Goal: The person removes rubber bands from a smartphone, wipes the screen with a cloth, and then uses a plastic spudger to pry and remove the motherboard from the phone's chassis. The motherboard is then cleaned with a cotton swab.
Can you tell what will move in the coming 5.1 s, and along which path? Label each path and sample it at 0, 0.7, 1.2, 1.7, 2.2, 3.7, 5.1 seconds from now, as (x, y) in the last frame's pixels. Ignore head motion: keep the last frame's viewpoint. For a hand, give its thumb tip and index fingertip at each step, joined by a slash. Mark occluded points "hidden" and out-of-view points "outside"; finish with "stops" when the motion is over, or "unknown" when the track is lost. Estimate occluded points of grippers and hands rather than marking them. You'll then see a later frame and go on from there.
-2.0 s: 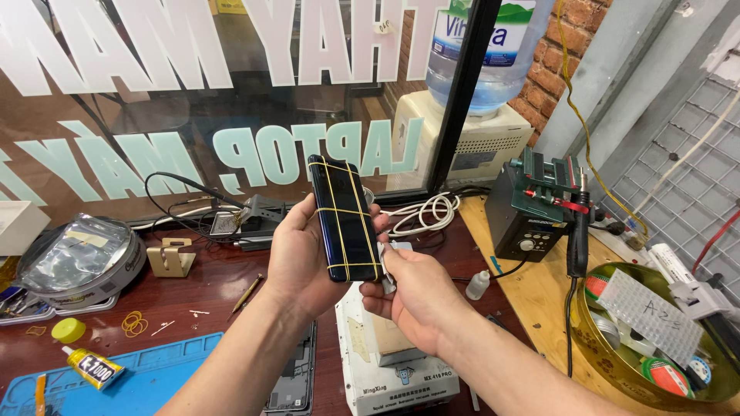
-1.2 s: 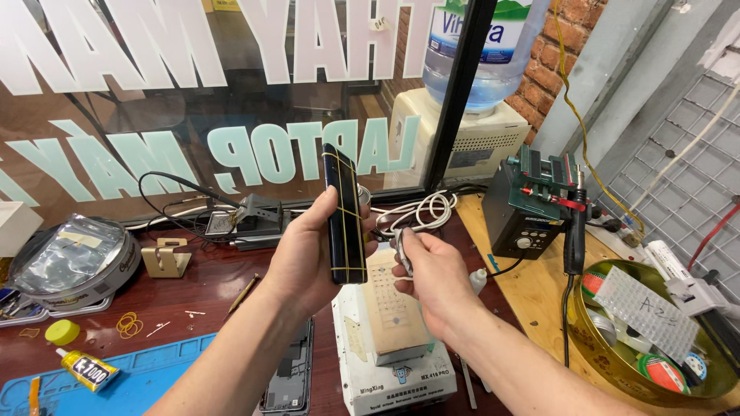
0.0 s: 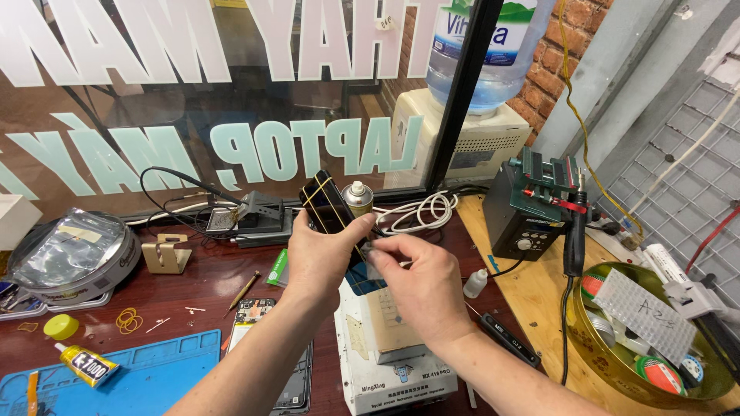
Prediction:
dark smartphone wrapped in yellow rubber bands: (333, 214) (323, 236) (333, 223) (331, 224) (363, 244) (344, 264) (352, 259)
small crumpled grey-white cloth: (369, 253) (379, 231) (378, 228) (375, 262) (390, 231) (338, 285) (355, 229)
left hand: (371, 217)/(339, 207) (322, 206)/(322, 218) (296, 192)/(331, 213) (304, 192)/(347, 193) (337, 212)/(373, 219) (320, 230)/(359, 240) (345, 212)/(379, 231)
right hand: (371, 251)/(371, 244) (386, 232)/(386, 235) (381, 226)/(377, 219) (370, 246)/(369, 243) (393, 225)/(389, 224) (343, 281)/(341, 275) (366, 228)/(362, 226)

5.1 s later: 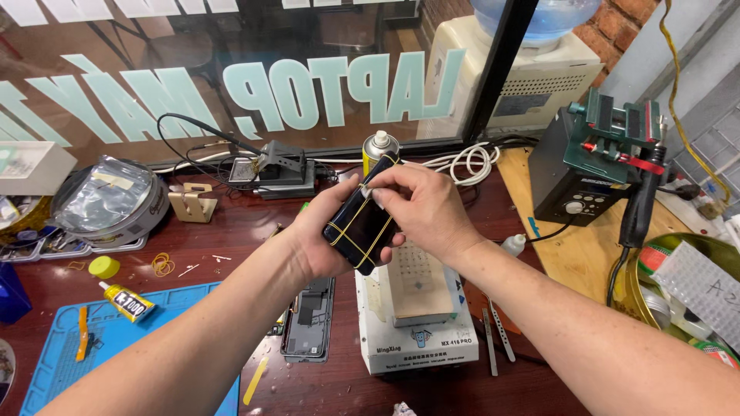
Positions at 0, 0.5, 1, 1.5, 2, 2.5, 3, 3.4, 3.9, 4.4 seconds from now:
dark smartphone wrapped in yellow rubber bands: (364, 226) (349, 231) (312, 232) (317, 215) (324, 218) (336, 212) (345, 197) (356, 189) (371, 198) (361, 217)
small crumpled grey-white cloth: (369, 191) (367, 185) (336, 184) (385, 147) (386, 170) (407, 169) (409, 164) (412, 171) (376, 157) (371, 180)
left hand: (358, 169)/(398, 194) (350, 183)/(378, 207) (313, 177)/(350, 212) (311, 176)/(354, 208) (319, 172)/(362, 205) (334, 197)/(372, 211) (343, 183)/(365, 186) (357, 174)/(373, 178) (374, 188)/(386, 182) (360, 205)/(377, 203)
right hand: (382, 191)/(377, 187) (366, 180)/(359, 174) (347, 174)/(343, 167) (379, 140)/(376, 139) (392, 170)/(384, 168) (415, 168)/(411, 166) (414, 152)/(414, 154) (416, 150)/(411, 154) (382, 158)/(386, 153) (375, 182)/(379, 181)

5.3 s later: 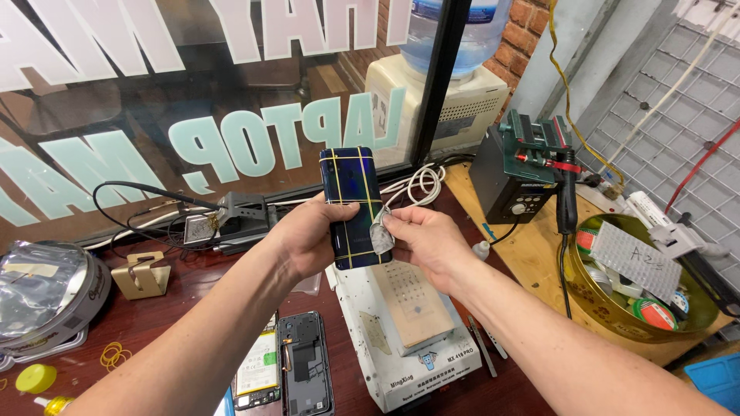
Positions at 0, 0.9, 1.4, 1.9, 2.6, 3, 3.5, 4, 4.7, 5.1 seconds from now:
dark smartphone wrapped in yellow rubber bands: (355, 208) (338, 207) (368, 218) (372, 230) (238, 284) (142, 329) (169, 273) (195, 279) (183, 270) (190, 270)
small crumpled grey-white cloth: (382, 236) (375, 240) (393, 220) (413, 198) (309, 241) (266, 284) (247, 291) (269, 288) (271, 283) (267, 289)
left hand: (355, 202)/(364, 193) (336, 203)/(339, 190) (370, 230)/(380, 211) (354, 189)/(365, 182) (223, 268)/(263, 287) (125, 320)/(156, 326) (151, 304)/(157, 272) (179, 292)/(175, 281) (158, 283)/(158, 268) (165, 289)/(166, 276)
right hand: (391, 216)/(382, 220) (384, 224)/(377, 230) (410, 186)/(395, 176) (389, 194)/(382, 192) (307, 223)/(299, 233) (264, 272)/(261, 268) (246, 280)/(248, 278) (268, 277)/(269, 275) (269, 273)/(270, 271) (266, 278)/(265, 275)

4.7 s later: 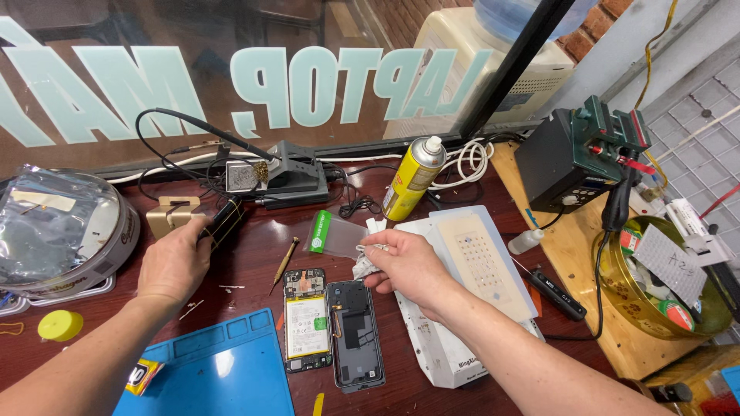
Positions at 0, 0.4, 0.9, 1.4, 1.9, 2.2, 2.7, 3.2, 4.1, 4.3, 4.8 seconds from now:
dark smartphone wrapped in yellow rubber bands: (222, 224) (231, 226) (241, 243) (198, 248) outside outside (7, 379) stops
small crumpled grey-white cloth: (367, 262) (362, 267) (376, 271) (347, 273) (276, 291) (301, 286) (337, 266) (262, 267) (242, 337) stops
opened phone chassis with exposed battery: (306, 320) (306, 320) (306, 320) (306, 320) (306, 320) (306, 320) (306, 320) (306, 320) (315, 315) (313, 313) (356, 260)
left hand: (210, 240)/(209, 223) (219, 248)/(218, 233) (243, 272)/(216, 248) (201, 283)/(168, 246) outside (33, 370)/outside (274, 269)/(269, 252) (299, 290)/(288, 298) (344, 325)/(294, 317) (333, 307)/(317, 311) (366, 265)/(364, 266)
right hand: (368, 252)/(360, 247) (363, 256)/(354, 251) (381, 260)/(371, 255) (349, 267)/(341, 261) (260, 290)/(254, 285) (288, 282)/(282, 277) (345, 266)/(342, 264) (422, 272)/(399, 256) (447, 273)/(430, 269) (446, 273)/(429, 269) (448, 267)/(430, 257)

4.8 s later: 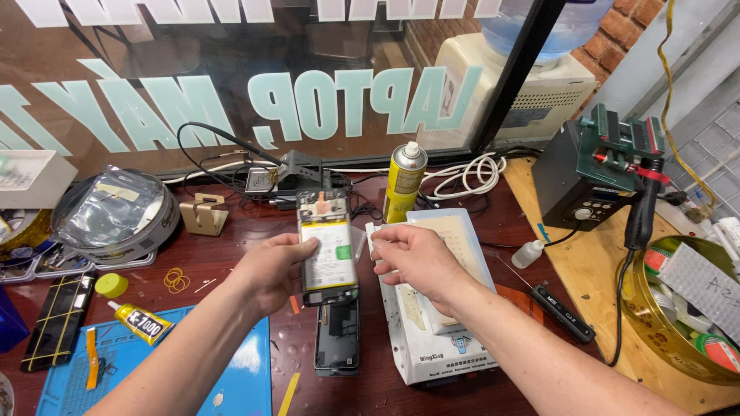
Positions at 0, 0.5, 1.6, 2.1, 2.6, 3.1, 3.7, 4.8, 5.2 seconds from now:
opened phone chassis with exposed battery: (326, 247) (474, 198) (452, 265) (453, 264) stops
left hand: (314, 242)/(316, 244) (427, 227)/(418, 218) (451, 296)/(438, 244) (453, 292)/(442, 245) (453, 289)/(449, 231) (451, 291)/(450, 223) (450, 290)/(447, 227) (453, 289)/(447, 240) (451, 290)/(448, 246)
right hand: (379, 245)/(372, 239) (507, 208)/(492, 203) (475, 272)/(475, 231) (481, 269)/(469, 225) (480, 264)/(468, 221) (482, 255)/(467, 218) (481, 254)/(471, 217) (482, 253)/(462, 226) (484, 254)/(472, 234)

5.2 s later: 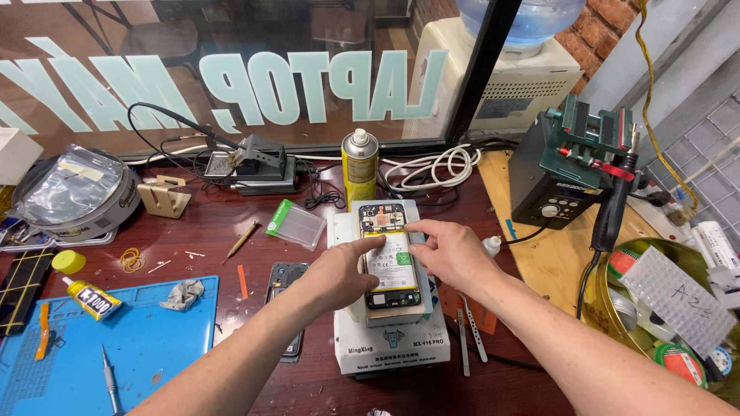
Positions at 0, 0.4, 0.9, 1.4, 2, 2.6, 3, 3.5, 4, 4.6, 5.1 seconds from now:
left hand: (374, 285)/(380, 239) (376, 285)/(381, 241) (375, 284)/(379, 240) (375, 285)/(380, 239) (375, 285)/(380, 239) (375, 286)/(380, 239) (375, 287)/(382, 241) (375, 287)/(376, 240) (375, 287)/(377, 240) (369, 284)/(366, 245) (379, 316)/(387, 290)
right hand: (411, 249)/(405, 227) (416, 234)/(415, 217) (406, 224)/(399, 206) (413, 224)/(411, 224) (409, 229)/(410, 229) (419, 272)/(419, 274) (417, 282)/(418, 277) (405, 302)/(407, 290) (408, 302)/(407, 291) (417, 276)/(404, 260) (415, 303)/(403, 278)

